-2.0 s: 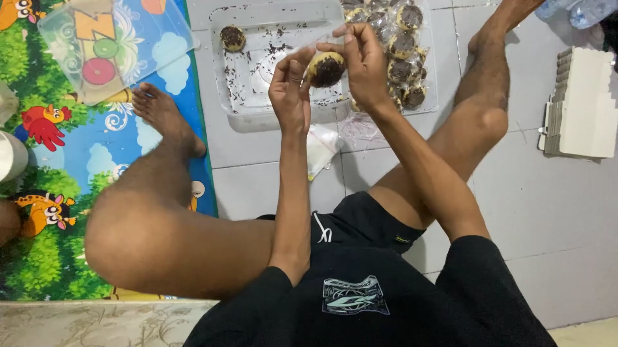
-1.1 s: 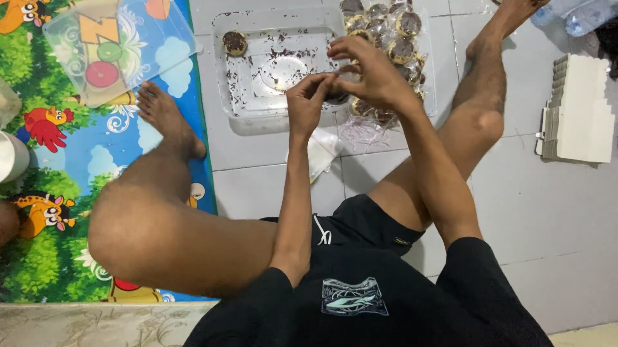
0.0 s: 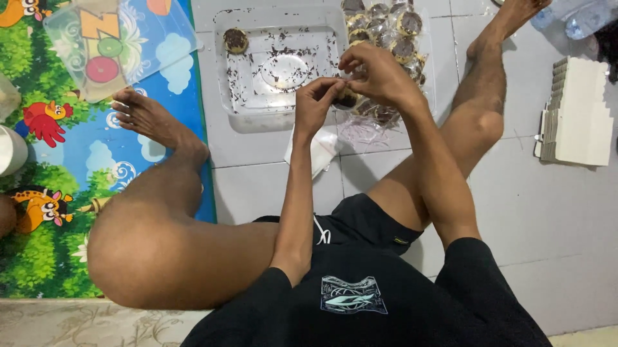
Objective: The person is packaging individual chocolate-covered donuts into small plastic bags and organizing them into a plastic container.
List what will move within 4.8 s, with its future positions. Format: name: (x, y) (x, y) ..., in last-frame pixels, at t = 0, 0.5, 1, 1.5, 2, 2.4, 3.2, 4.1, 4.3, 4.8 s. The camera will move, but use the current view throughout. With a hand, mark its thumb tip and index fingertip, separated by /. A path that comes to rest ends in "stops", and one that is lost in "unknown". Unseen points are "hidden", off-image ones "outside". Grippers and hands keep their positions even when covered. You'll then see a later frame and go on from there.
chocolate-topped donut in clear bag: (346, 97) (347, 100) (346, 103) (344, 103) (337, 98) (336, 99) (336, 70) (351, 66) (350, 70) (352, 80)
left hand: (343, 85)/(345, 81) (346, 87)/(349, 84) (348, 90)/(349, 86) (346, 89)/(348, 87) (338, 83)/(340, 82) (338, 85)/(339, 83) (329, 53)/(330, 53) (342, 47)/(341, 46) (346, 52)/(347, 48) (347, 65)/(348, 62)
right hand: (346, 84)/(341, 69) (351, 89)/(344, 77) (353, 93)/(350, 90) (355, 92)/(354, 88) (343, 75)/(341, 82) (342, 84)/(341, 86) (333, 56)/(335, 57) (348, 51)/(328, 18) (366, 54)/(346, 39) (363, 65)/(356, 62)

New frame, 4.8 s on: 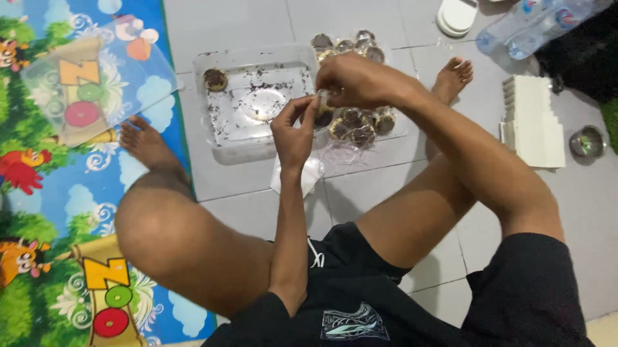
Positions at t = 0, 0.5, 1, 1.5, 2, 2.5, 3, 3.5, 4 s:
chocolate-topped donut in clear bag: (323, 114) (318, 116) (310, 116) (298, 114) (295, 112) (296, 114) (282, 130) (257, 122) (248, 119)
left hand: (317, 102)/(318, 98) (314, 104)/(314, 99) (308, 102)/(309, 98) (301, 101)/(300, 96) (296, 100)/(296, 96) (288, 103)/(291, 105) (266, 107)/(273, 108) (227, 112)/(236, 107) (221, 110)/(222, 106)
right hand: (332, 99)/(326, 97) (324, 107)/(326, 107) (312, 102)/(314, 108) (303, 99)/(306, 103) (297, 95)/(300, 100) (296, 100)/(297, 107) (305, 104)/(304, 118) (324, 62)/(305, 65) (335, 139)/(335, 138)

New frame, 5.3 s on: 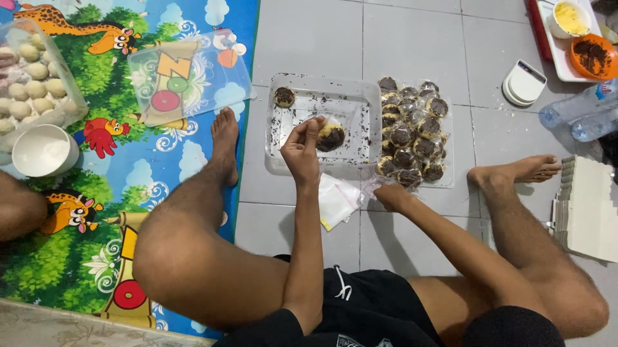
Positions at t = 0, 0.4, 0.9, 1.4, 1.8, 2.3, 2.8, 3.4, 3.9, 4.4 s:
chocolate-topped donut in clear bag: (329, 136) (335, 140) (338, 139) (348, 142) (341, 140) (325, 141) (321, 139) (339, 138) (364, 125) (371, 114)
left hand: (314, 121)/(317, 118) (320, 124)/(321, 121) (318, 129)/(320, 124) (330, 130)/(332, 126) (323, 129)/(326, 123) (305, 126)/(307, 125) (302, 122)/(305, 119) (318, 123)/(320, 119) (337, 110)/(342, 106) (344, 96)/(346, 91)
right hand: (387, 206)/(381, 200) (362, 184)/(357, 181) (399, 144)/(383, 160) (390, 166)/(384, 165) (398, 161)/(382, 150) (398, 186)/(396, 177) (366, 194)/(363, 181) (505, 17)/(449, 22) (397, 126)/(390, 105) (384, 101)/(380, 93)

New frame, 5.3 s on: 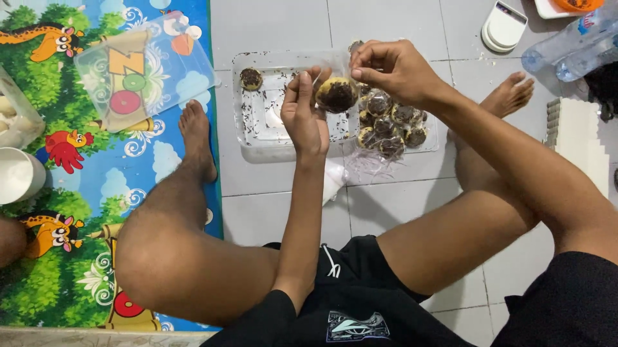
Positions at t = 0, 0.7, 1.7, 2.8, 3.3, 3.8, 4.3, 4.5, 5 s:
chocolate-topped donut in clear bag: (336, 94) (340, 86) (333, 118) (328, 165) (327, 165) (326, 169) (324, 170) (325, 170) (353, 136)
left hand: (305, 79)/(308, 74) (306, 82)/(309, 79) (305, 109)/(296, 101) (314, 161)/(312, 167) (313, 163)/(309, 171) (311, 171)/(306, 175) (308, 172)/(309, 166) (311, 171)/(312, 164) (345, 141)/(350, 137)
right hand: (351, 77)/(352, 76) (359, 74)/(362, 73) (349, 101)/(355, 86) (341, 161)/(340, 165) (341, 165)/(340, 169) (334, 171)/(337, 176) (334, 175)/(338, 172) (338, 176)/(340, 172) (334, 157)/(341, 137)

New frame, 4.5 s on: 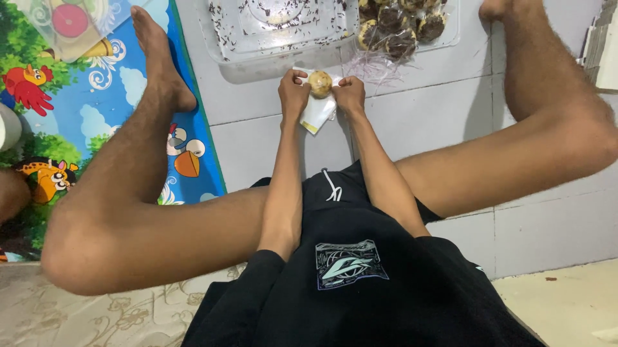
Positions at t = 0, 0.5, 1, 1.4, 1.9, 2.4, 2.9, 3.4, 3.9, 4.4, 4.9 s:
chocolate-topped donut in clear bag: (320, 83) (351, 36) outside outside outside outside outside outside stops
small clear plastic bag: hidden hidden hidden hidden hidden hidden (319, 91) (323, 53) outside outside (321, 2)
clear plastic bags with yellow label: hidden hidden (314, 98) (314, 98) (314, 98) (314, 98) (317, 98) (325, 61) (305, 0) (312, 8) (316, 15)
left hand: (305, 87)/(305, 77) (340, 42)/(346, 35) outside outside unknown
right hand: (337, 90)/(339, 85) (327, 65)/(334, 37) outside outside unknown

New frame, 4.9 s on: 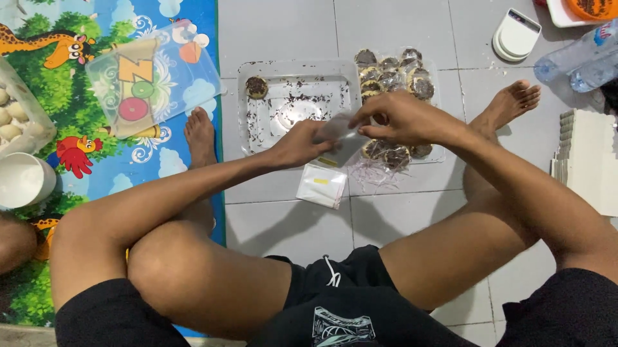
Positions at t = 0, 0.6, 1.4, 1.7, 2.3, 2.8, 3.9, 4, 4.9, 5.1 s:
small clear plastic bag: (342, 137) (338, 140) (347, 135) (346, 138) (375, 124) (359, 110) (377, 100) (376, 102) (356, 88) (355, 90)
clear plastic bags with yellow label: (337, 144) (335, 147) (342, 145) (338, 147) (333, 173) (334, 134) (314, 197) (310, 204) (319, 205) (319, 205)
left hand: (335, 148)/(337, 147) (333, 148)/(337, 148) (337, 154)/(339, 150) (335, 158)/(335, 152) (325, 178)/(323, 179) (330, 141)/(329, 136) (305, 194)/(315, 194) (307, 201)/(313, 197) (369, 108)/(372, 106) (366, 106)/(365, 97)
right hand: (363, 130)/(355, 128) (354, 137)/(341, 135) (362, 118)/(351, 125) (359, 135)/(357, 129) (385, 105)/(382, 98) (368, 107)/(364, 94) (380, 83)/(374, 79) (378, 85)/(373, 82) (365, 92)/(359, 73) (366, 98)/(362, 84)

